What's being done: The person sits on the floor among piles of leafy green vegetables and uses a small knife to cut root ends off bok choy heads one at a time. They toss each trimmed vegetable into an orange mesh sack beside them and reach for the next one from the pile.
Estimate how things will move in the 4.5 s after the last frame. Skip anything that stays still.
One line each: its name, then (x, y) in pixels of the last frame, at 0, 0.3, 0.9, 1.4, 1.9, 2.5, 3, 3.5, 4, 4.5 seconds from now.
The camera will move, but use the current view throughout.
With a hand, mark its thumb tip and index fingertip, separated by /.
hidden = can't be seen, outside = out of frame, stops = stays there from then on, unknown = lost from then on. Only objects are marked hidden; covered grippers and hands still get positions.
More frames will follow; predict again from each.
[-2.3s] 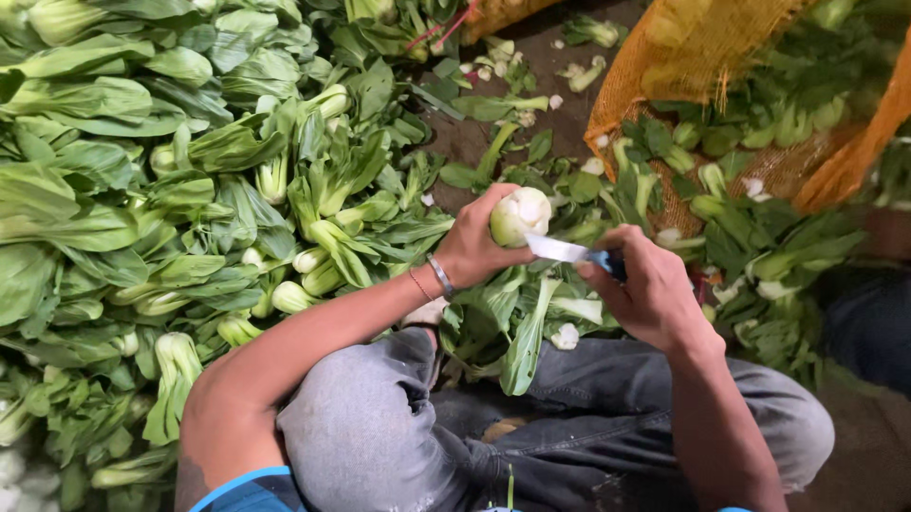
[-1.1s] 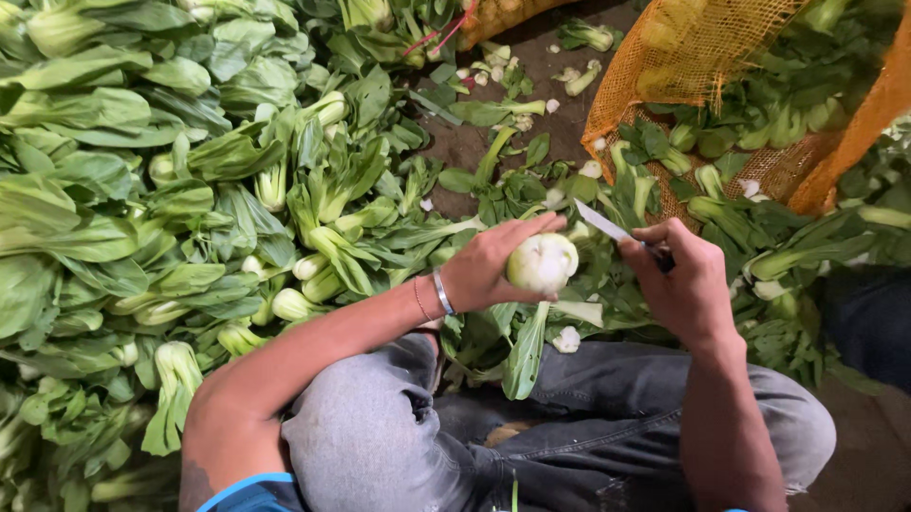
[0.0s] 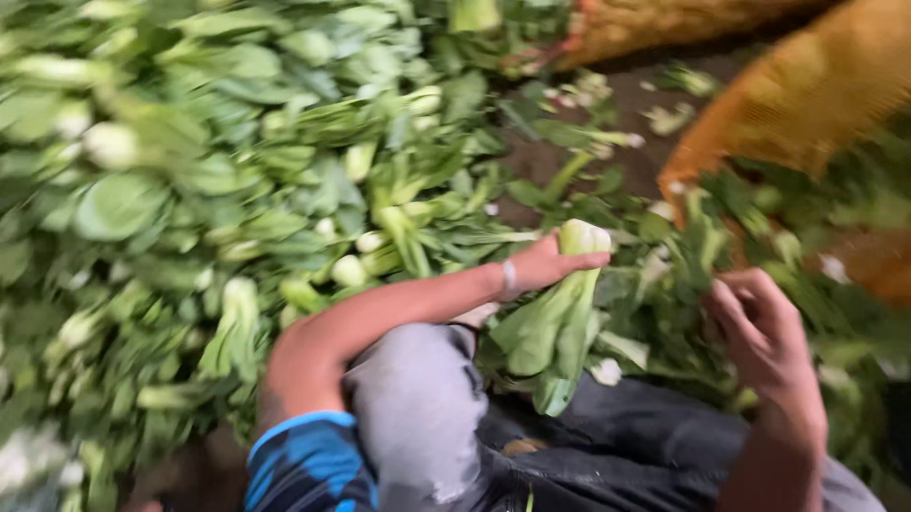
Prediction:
small knife with blue handle: (729, 314) (758, 313) (759, 286) (735, 307) (702, 299) (822, 387) (707, 227) (723, 264) (691, 297) (720, 282)
bok choy head: (564, 292) (524, 276) (542, 326) hidden hidden hidden hidden hidden hidden hidden
bok choy head: hidden hidden hidden hidden hidden (787, 303) (648, 216) (616, 227) (606, 282) (595, 256)
left hand: (603, 261)/(602, 250) (544, 267)/(549, 274) (517, 329)/(533, 327) (183, 107)/(229, 61) (526, 190)/(533, 177) (493, 359)/(503, 323) (592, 245)/(579, 195) (629, 265)/(628, 209) (604, 326)/(629, 277) (601, 294)/(618, 263)
right hand: (718, 291)/(715, 295) (770, 266)/(759, 285) (777, 258)/(767, 277) (744, 260)/(730, 271) (688, 301)/(706, 293) (803, 306)/(814, 306) (691, 233)/(678, 238) (677, 254)/(677, 228) (650, 304)/(655, 282) (685, 287)/(704, 277)

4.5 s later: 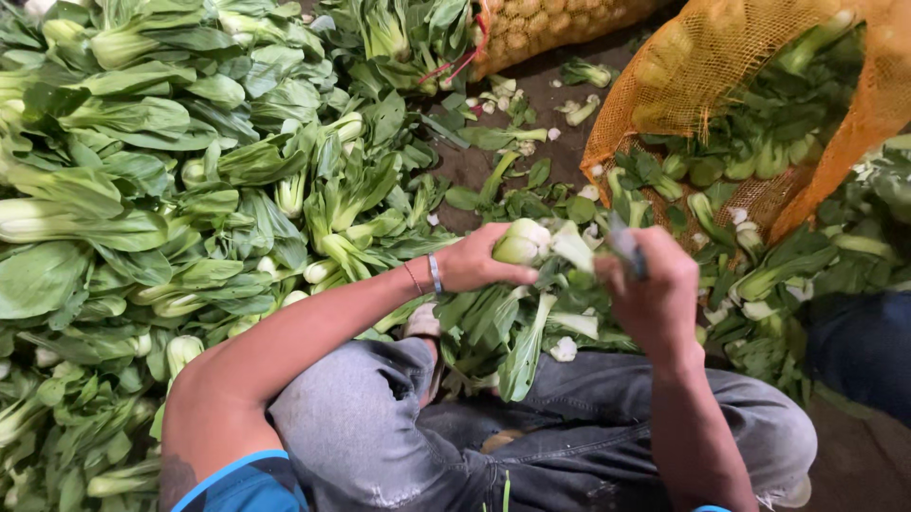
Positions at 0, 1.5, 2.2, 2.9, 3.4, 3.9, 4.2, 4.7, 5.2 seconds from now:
small knife with blue handle: (625, 246) (599, 250) (608, 266) (666, 265) (642, 253) (613, 239) (589, 195) (572, 225) (550, 265)
bok choy head: (521, 245) (487, 259) (281, 199) hidden hidden hidden hidden hidden hidden
bok choy head: hidden hidden hidden hidden hidden hidden (580, 244) (527, 202) (517, 236)
left hand: (532, 278)/(543, 247) (504, 259)/(491, 249) (274, 226)/(274, 208) (447, 352)/(476, 283) (507, 369)/(523, 330) (524, 321)/(541, 275) (563, 285)/(592, 219) (548, 229)/(541, 186) (531, 262)/(536, 222)
right hand: (597, 257)/(611, 244) (627, 275)/(597, 260) (602, 283)/(611, 285) (659, 266)/(668, 269) (646, 272)/(704, 276) (598, 251)/(606, 251) (590, 207)/(573, 208) (606, 203)/(601, 214) (547, 278)/(570, 255)

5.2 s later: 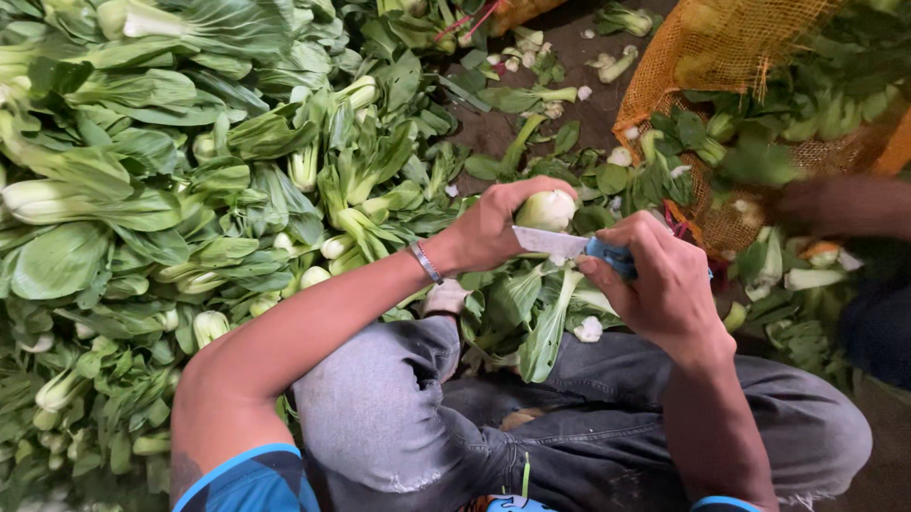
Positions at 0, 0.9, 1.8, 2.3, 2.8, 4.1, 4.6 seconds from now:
small knife with blue handle: (584, 247) (639, 230) (667, 220) (682, 214) (614, 193) (644, 166) (619, 256)
bok choy head: (545, 213) (547, 278) (669, 226) (515, 178) hidden hidden hidden
bok choy head: hidden hidden hidden hidden hidden (577, 126) (564, 214)
left hand: (561, 243)/(568, 197) (545, 313)/(570, 280) (565, 218)/(536, 156) (481, 232)/(518, 215) (125, 255)/(127, 215) (575, 140)/(565, 115) (570, 259)/(573, 185)
right hand: (580, 263)/(608, 236) (627, 246)/(654, 233) (666, 212)/(671, 228) (649, 217)/(655, 207) (603, 209)/(610, 207) (596, 189)/(600, 155) (606, 265)/(613, 238)

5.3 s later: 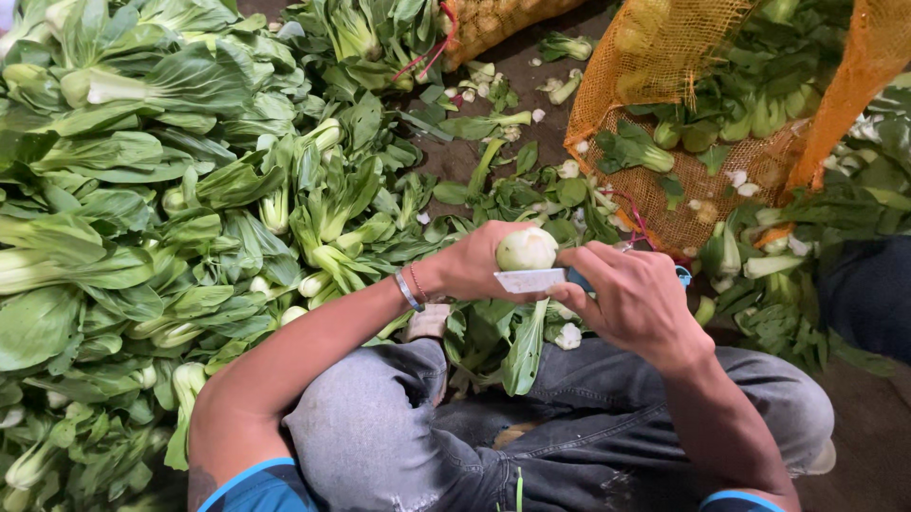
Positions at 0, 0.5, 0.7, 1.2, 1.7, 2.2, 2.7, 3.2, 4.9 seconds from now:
small knife with blue handle: (561, 279) (562, 280) (552, 284) (567, 269) (620, 204) (580, 246) (602, 236) (592, 236) hidden
bok choy head: (527, 252) (529, 264) (530, 270) (531, 271) (530, 263) (532, 245) (554, 245) (552, 239) (427, 262)
left hand: (540, 300)/(546, 267) (532, 307)/(542, 276) (532, 310)/(543, 279) (536, 304)/(544, 277) (543, 311)/(538, 271) (536, 275)/(532, 232) (548, 272)/(542, 192) (551, 265)/(543, 227) (433, 279)/(452, 266)
right hand: (551, 289)/(566, 263) (549, 297)/(579, 272) (542, 298)/(584, 280) (552, 286)/(592, 268) (624, 209)/(634, 218) (542, 262)/(562, 239) (563, 267)/(572, 223) (552, 262)/(565, 208) unknown

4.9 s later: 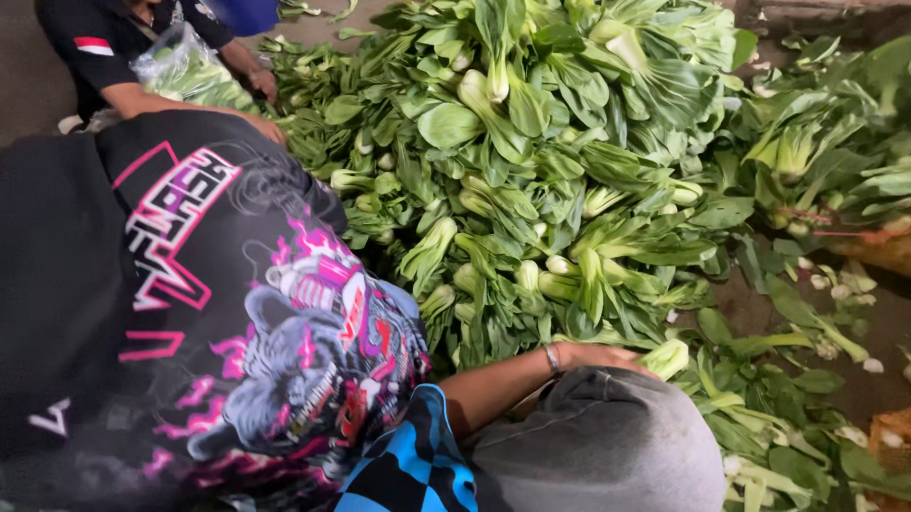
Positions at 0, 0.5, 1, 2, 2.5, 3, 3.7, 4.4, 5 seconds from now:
bok choy head: (660, 361) (506, 34) hidden hidden hidden hidden hidden hidden hidden
left hand: (654, 378)/(671, 387) (509, 92)/(503, 57) (736, 303)/(748, 286) (612, 438)/(627, 438) (714, 482)/(723, 468) outside outside outside outside

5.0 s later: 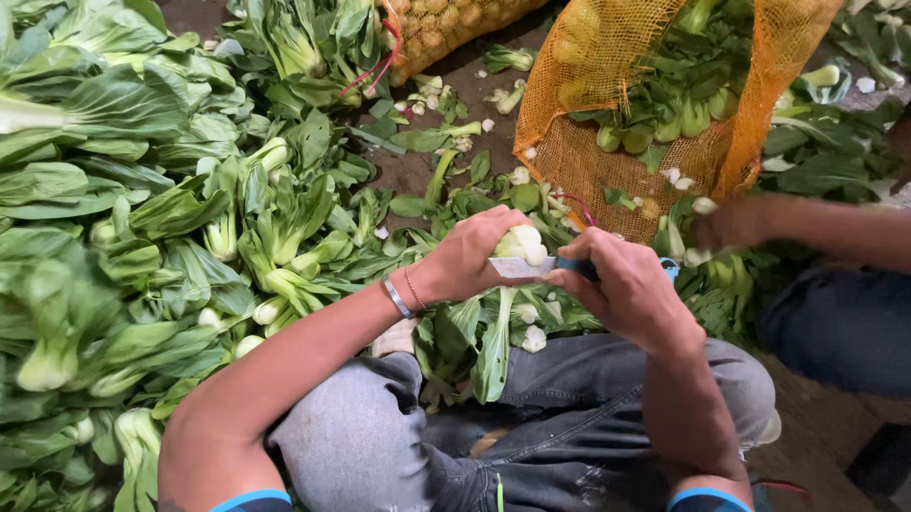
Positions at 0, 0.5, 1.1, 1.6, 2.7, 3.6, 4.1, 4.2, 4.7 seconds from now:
small knife with blue handle: (555, 265) (569, 249) (565, 261) (539, 277) (567, 242) (562, 259) (557, 266) (555, 268) (570, 255)
bok choy head: (518, 249) (519, 257) (506, 253) (501, 290) (484, 283) (512, 238) (519, 251) stops
left hand: (537, 276)/(529, 232) (536, 293)/(529, 245) (521, 285)/(534, 212) (506, 307)/(531, 271) (503, 273)/(515, 288) (523, 270)/(536, 231) (526, 284)/(546, 243) (525, 281)/(547, 241) (524, 286)/(544, 250)
right hand: (554, 279)/(575, 255) (570, 259)/(587, 242) (555, 276)/(560, 253) (517, 303)/(508, 263) (539, 266)/(518, 250) (559, 267)/(576, 244) (546, 279)/(572, 248) (545, 283)/(570, 253) (562, 268)/(586, 242)

